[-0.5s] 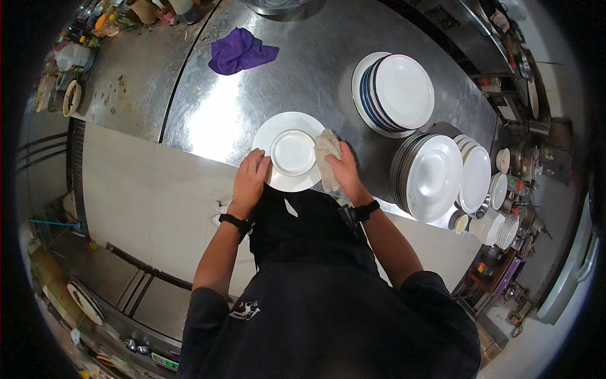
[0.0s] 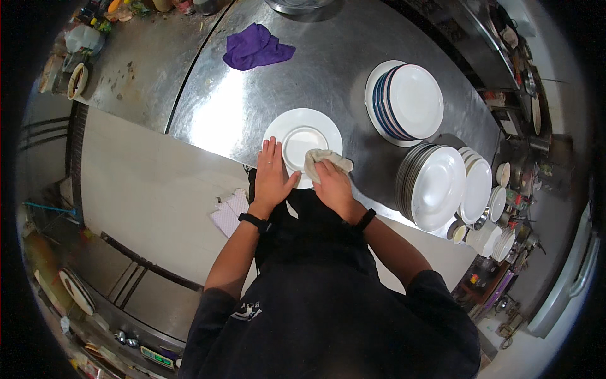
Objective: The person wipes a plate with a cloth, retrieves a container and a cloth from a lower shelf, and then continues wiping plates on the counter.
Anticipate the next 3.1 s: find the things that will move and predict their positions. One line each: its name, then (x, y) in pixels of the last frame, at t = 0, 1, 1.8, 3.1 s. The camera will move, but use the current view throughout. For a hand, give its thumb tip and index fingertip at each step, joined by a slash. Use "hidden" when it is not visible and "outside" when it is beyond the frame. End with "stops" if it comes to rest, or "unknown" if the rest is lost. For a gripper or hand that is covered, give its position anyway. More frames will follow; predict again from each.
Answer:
white plate: (303, 147) (303, 147) (318, 145) (329, 141)
beige cloth: (325, 161) (329, 162) (330, 115) (350, 161)
left hand: (297, 173)/(277, 143) (307, 179)/(284, 140) (303, 135)/(305, 122) (322, 133)/(334, 123)
right hand: (314, 179)/(315, 168) (330, 169)/(331, 158) (313, 121)/(317, 113) (331, 171)/(337, 162)

